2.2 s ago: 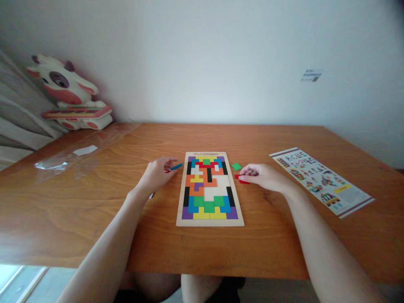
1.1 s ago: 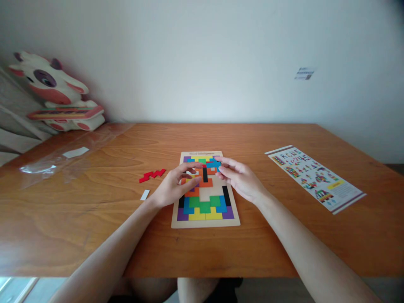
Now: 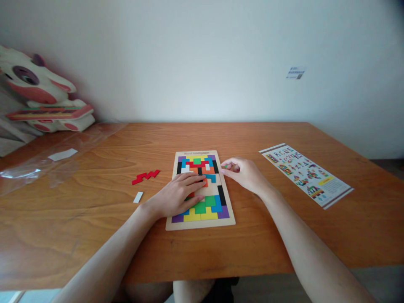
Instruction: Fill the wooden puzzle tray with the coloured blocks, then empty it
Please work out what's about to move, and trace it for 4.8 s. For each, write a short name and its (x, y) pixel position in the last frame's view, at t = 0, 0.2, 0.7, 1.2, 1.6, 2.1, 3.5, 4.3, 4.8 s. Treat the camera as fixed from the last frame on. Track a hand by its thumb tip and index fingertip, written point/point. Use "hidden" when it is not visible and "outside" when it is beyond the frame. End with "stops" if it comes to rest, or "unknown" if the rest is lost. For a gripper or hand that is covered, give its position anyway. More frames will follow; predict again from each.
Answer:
left hand: (202, 199)/(209, 185) (202, 199)/(209, 185) (202, 199)/(209, 185) (202, 198)/(208, 186) (174, 171)/(177, 162) (183, 175)/(187, 169) (168, 166)/(167, 166) (201, 198)/(209, 187) (201, 198)/(209, 188)
right hand: (221, 171)/(221, 169) (214, 181)/(217, 175) (229, 163)/(229, 166) (230, 177)/(230, 170) (230, 175)/(230, 172) (231, 174)/(231, 171) (228, 172)/(232, 170) (213, 182)/(213, 179) (215, 182)/(217, 177)

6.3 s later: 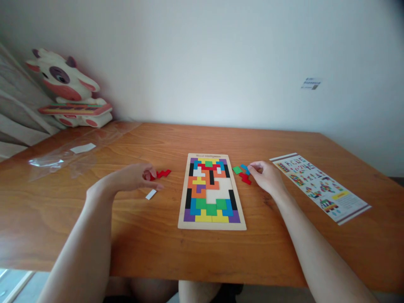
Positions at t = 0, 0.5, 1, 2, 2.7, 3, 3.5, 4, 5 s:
white rectangular block: (151, 194) (155, 189) (161, 196) (165, 186) (207, 186) (211, 182) (218, 175) (220, 176) (219, 179)
left hand: (161, 187)/(152, 181) (153, 193)/(151, 191) (161, 198)/(157, 198) (166, 192)/(164, 184) (211, 188)/(213, 187) (212, 186)/(218, 180) (212, 186)/(218, 168) (215, 198)/(221, 186) (214, 200)/(219, 188)
right hand: (250, 166)/(249, 167) (249, 167)/(249, 167) (249, 167)/(249, 167) (248, 167)/(249, 167) (221, 181)/(217, 178) (214, 191)/(208, 189) (221, 178)/(220, 177) (223, 176)/(220, 175) (234, 169)/(232, 169)

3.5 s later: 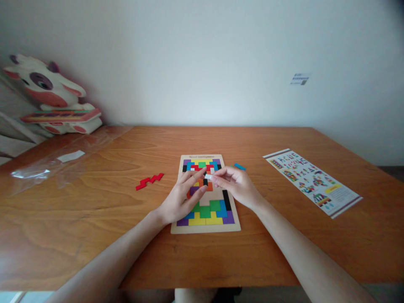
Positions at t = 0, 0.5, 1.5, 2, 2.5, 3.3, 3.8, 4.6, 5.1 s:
green square block: (232, 169) (232, 169) (232, 169) (232, 169) (235, 169) (241, 164) (218, 184) stops
red Z-shaped block: (239, 177) (239, 177) (239, 177) (239, 179) (240, 181) (250, 196) stops
left hand: (204, 188)/(210, 170) (209, 200)/(214, 188) (208, 202)/(213, 189) (208, 203)/(213, 189) (208, 204)/(213, 191) (200, 191)/(207, 184) (201, 195)/(208, 189) stops
right hand: (212, 180)/(213, 179) (216, 177)/(214, 176) (227, 169)/(226, 170) (234, 172)/(232, 166) (232, 173)/(233, 168) (240, 159)/(238, 162) (220, 188)/(216, 188) (220, 185)/(216, 182) (241, 168)/(241, 165)

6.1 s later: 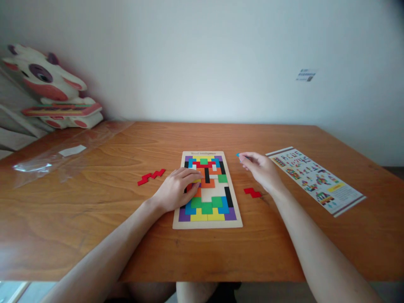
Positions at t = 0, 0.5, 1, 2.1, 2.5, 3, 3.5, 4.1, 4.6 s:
blue L-shaped block: (239, 156) (239, 156) (237, 157) (238, 169) stops
red Z-shaped block: (252, 193) (252, 193) (252, 193) (252, 193) (250, 189) (236, 170) (223, 167) (219, 174) (219, 173)
left hand: (197, 184)/(204, 179) (199, 184)/(205, 181) (199, 185)/(206, 182) (162, 179)/(148, 176) (154, 183)/(145, 178) (227, 231)/(221, 229) (209, 166)/(206, 175) (209, 174)/(212, 169) (211, 176)/(216, 172)
right hand: (239, 157)/(238, 156) (236, 156)/(235, 157) (234, 158)/(233, 152) (240, 177)/(242, 171) (250, 197)/(249, 189) (231, 176)/(231, 169) (222, 169)/(220, 161) (220, 174)/(218, 171) (221, 173)/(219, 167)

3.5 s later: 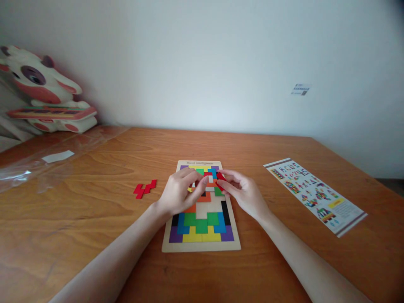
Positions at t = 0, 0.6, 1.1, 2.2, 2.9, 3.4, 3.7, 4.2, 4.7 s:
red Z-shaped block: (220, 180) (215, 187) (216, 186) (204, 198) (203, 204) (203, 202) (202, 208) (205, 209) (205, 209)
left hand: (205, 180)/(202, 189) (205, 187)/(209, 181) (207, 189)/(213, 185) (203, 184)/(207, 181) stops
right hand: (219, 182)/(217, 172) (217, 187)/(214, 184) (218, 187)/(216, 179) (206, 202)/(207, 193) (206, 202)/(201, 191) (207, 203)/(205, 194) (205, 204)/(201, 198) (207, 204)/(203, 201) (207, 210)/(205, 203)

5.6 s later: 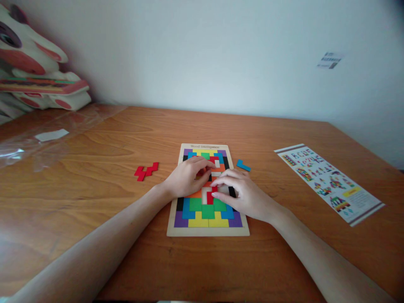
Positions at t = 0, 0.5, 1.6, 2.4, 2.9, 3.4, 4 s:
green square block: hidden hidden hidden (227, 177) (228, 175) (248, 158) (215, 175)
left hand: (210, 172)/(215, 170) (209, 172)/(215, 172) (208, 179)/(217, 180) (211, 179)/(216, 178) (211, 180)/(217, 178) (212, 178)/(217, 176) (222, 184)/(216, 175)
right hand: (213, 194)/(212, 190) (213, 196)/(210, 194) (214, 204)/(207, 196) (226, 182)/(227, 175) (226, 176)/(225, 175) (253, 150)/(248, 160) (223, 175)/(218, 182)

